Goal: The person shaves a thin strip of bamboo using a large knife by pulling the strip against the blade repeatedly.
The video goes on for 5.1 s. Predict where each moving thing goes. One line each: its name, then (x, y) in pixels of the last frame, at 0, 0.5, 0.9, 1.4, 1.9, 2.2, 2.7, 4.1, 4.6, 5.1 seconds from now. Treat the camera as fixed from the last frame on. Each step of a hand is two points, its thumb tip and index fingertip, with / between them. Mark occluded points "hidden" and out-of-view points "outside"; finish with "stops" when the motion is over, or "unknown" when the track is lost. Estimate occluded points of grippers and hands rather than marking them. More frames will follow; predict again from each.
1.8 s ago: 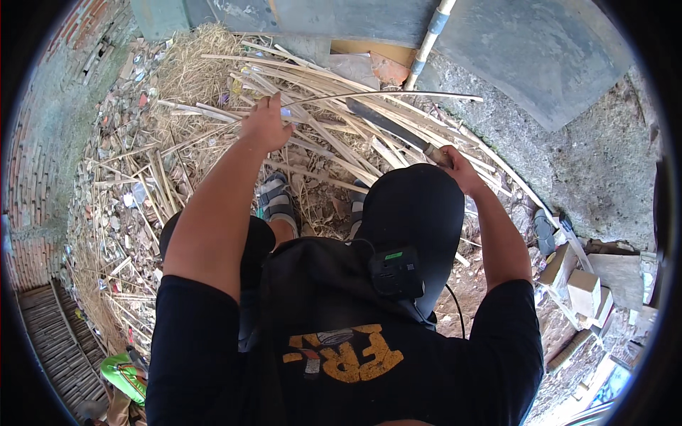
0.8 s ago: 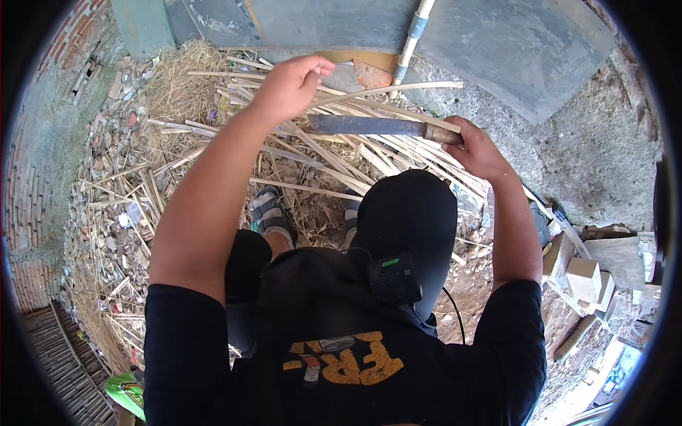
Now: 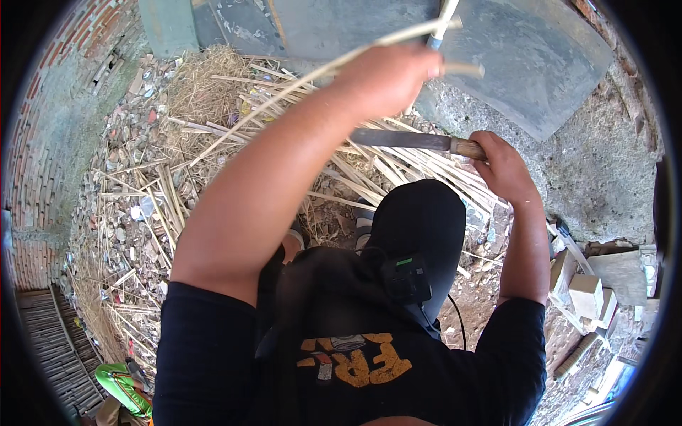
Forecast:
large knife with wooden handle: (413, 141) (442, 128) (422, 78) (249, 52) (247, 62) (264, 71) (233, 144) (233, 142) (232, 157) (237, 156)
long thin bamboo strip: (410, 67) (182, 80) (219, 190) (241, 189) (244, 181) (229, 169) (223, 156) (244, 158) (245, 163) (245, 172)
right hand: (477, 161)/(474, 141) (492, 171)/(496, 155) (474, 141)/(474, 132) (331, 94)/(335, 83) (322, 93)/(319, 97) (321, 104)/(323, 100) (297, 156)/(298, 128) (306, 151)/(299, 135) (309, 157)/(300, 142) (311, 158)/(303, 143)

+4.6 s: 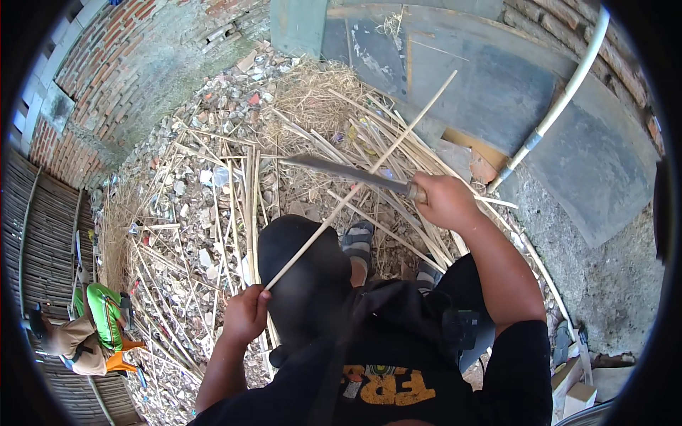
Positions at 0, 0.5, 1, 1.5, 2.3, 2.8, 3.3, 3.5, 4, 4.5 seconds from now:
large knife with wooden handle: (355, 174) (357, 174) (359, 174) (348, 196) (356, 171) (342, 202) (388, 149) (370, 163) (356, 174) (358, 174)
long thin bamboo strip: (360, 183) (358, 191) (357, 194) (360, 199) (367, 204) (372, 203) (368, 200) (371, 200) (372, 193) (369, 193)
right hand: (421, 203)/(418, 187) (420, 204)/(418, 188) (419, 203)/(417, 187) (415, 213)/(411, 198) (415, 201)/(412, 186) (411, 208)/(408, 195) (431, 184)/(431, 173) (427, 190)/(425, 179) (421, 198)/(420, 187) (422, 198)/(418, 185)

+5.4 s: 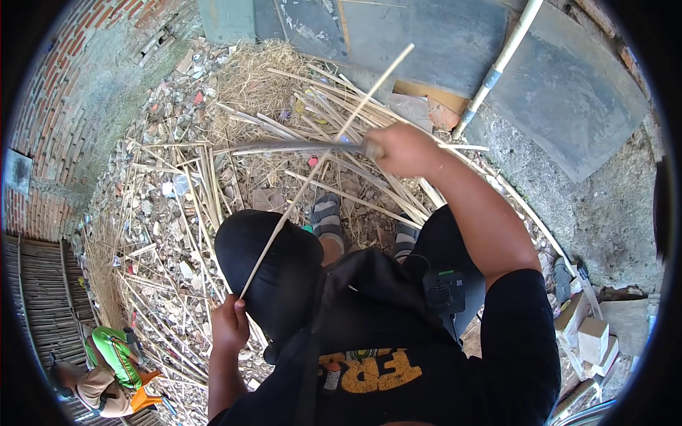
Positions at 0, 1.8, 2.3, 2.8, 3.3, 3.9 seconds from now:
large knife with wooden handle: (307, 147) (325, 101) (320, 106) (319, 103) (316, 106) (308, 108)
long thin bamboo strip: (318, 167) (311, 207) (309, 208) (310, 205) (309, 205) (312, 197)
right hand: (380, 160)/(372, 152) (363, 171)/(353, 155) stops

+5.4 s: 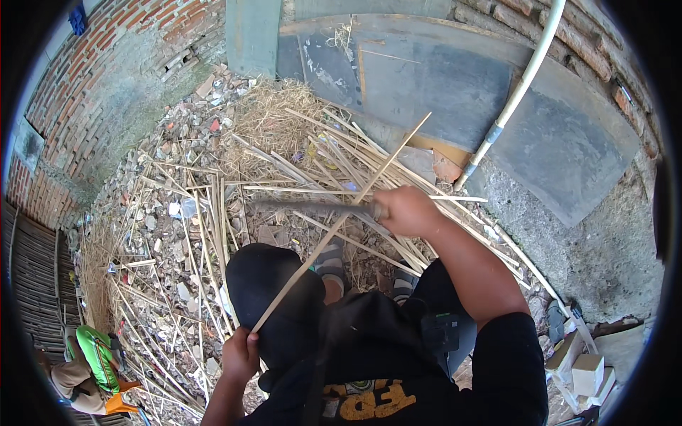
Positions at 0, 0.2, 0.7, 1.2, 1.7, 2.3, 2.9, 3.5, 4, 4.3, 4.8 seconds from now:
large knife with wooden handle: (318, 208) (332, 184) (353, 155) (329, 189) (312, 212) (320, 213) (332, 183) (310, 216) (341, 163) (310, 223) (323, 197)
long thin bamboo strip: (338, 225) (341, 222) (340, 221) (327, 212) (326, 214) (331, 220) (331, 215) (332, 220) (330, 220) (333, 219) (336, 215)
right hand: (386, 216)/(382, 202) (390, 210)/(386, 195) (400, 193)/(398, 178) (393, 208)/(389, 196) (381, 218)/(376, 211) (384, 219)/(379, 208) (384, 211)/(381, 200) (376, 217)/(372, 207) (388, 203)/(385, 190) (380, 215)/(376, 207) (387, 211)/(383, 201)

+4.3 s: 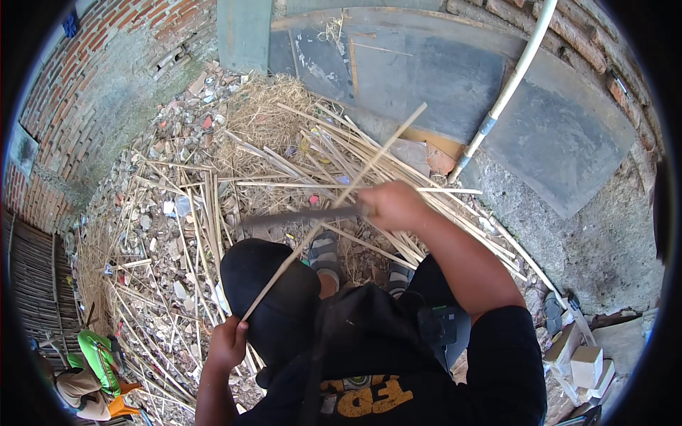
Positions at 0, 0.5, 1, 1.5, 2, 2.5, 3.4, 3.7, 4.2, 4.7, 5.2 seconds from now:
large knife with wooden handle: (306, 216) (318, 190) (339, 158) (349, 150) (334, 164) (344, 161) (346, 178) (327, 191) (327, 184) (315, 199) (316, 201)
long thin bamboo strip: (328, 212) (332, 208) (328, 209) (326, 210) (325, 205) (322, 208) (334, 228) (335, 223) (321, 208) (321, 204) (326, 211)
right hand: (376, 207)/(372, 199) (383, 203)/(379, 193) (387, 195)/(385, 187) (389, 192)/(385, 179) (386, 199)/(381, 188) (387, 197)/(386, 186) (399, 196)/(393, 191) (393, 205)/(385, 195) (390, 202)/(386, 190) (384, 208)/(379, 196) (383, 209)/(378, 198)

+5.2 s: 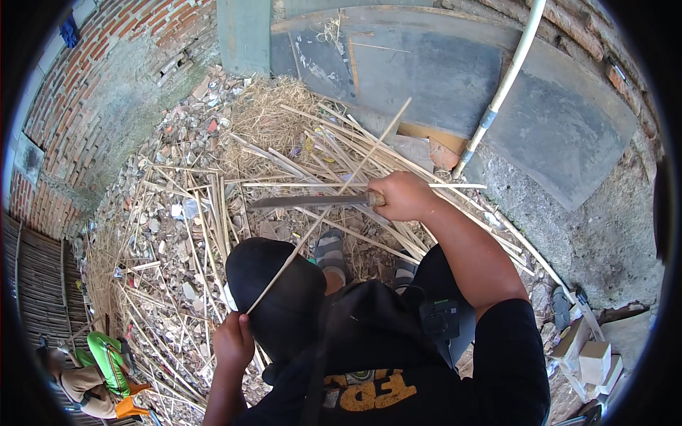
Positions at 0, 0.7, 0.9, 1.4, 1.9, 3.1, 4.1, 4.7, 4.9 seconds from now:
large knife with wooden handle: (317, 200) (308, 215) (320, 184) (346, 155) (320, 185) (343, 169) (316, 215) (329, 182) (327, 192)
long thin bamboo strip: (327, 210) (330, 202) (332, 210) (330, 204) (322, 203) (340, 212) (342, 204) (330, 200) (330, 202)
right hand: (383, 206)/(377, 195) (375, 218)/(371, 205) (376, 204)/(375, 194) (381, 193)/(380, 182) (380, 205)/(380, 194) (386, 197)/(386, 188) (379, 215)/(380, 204) (387, 202)/(386, 193) (387, 207)/(385, 198)

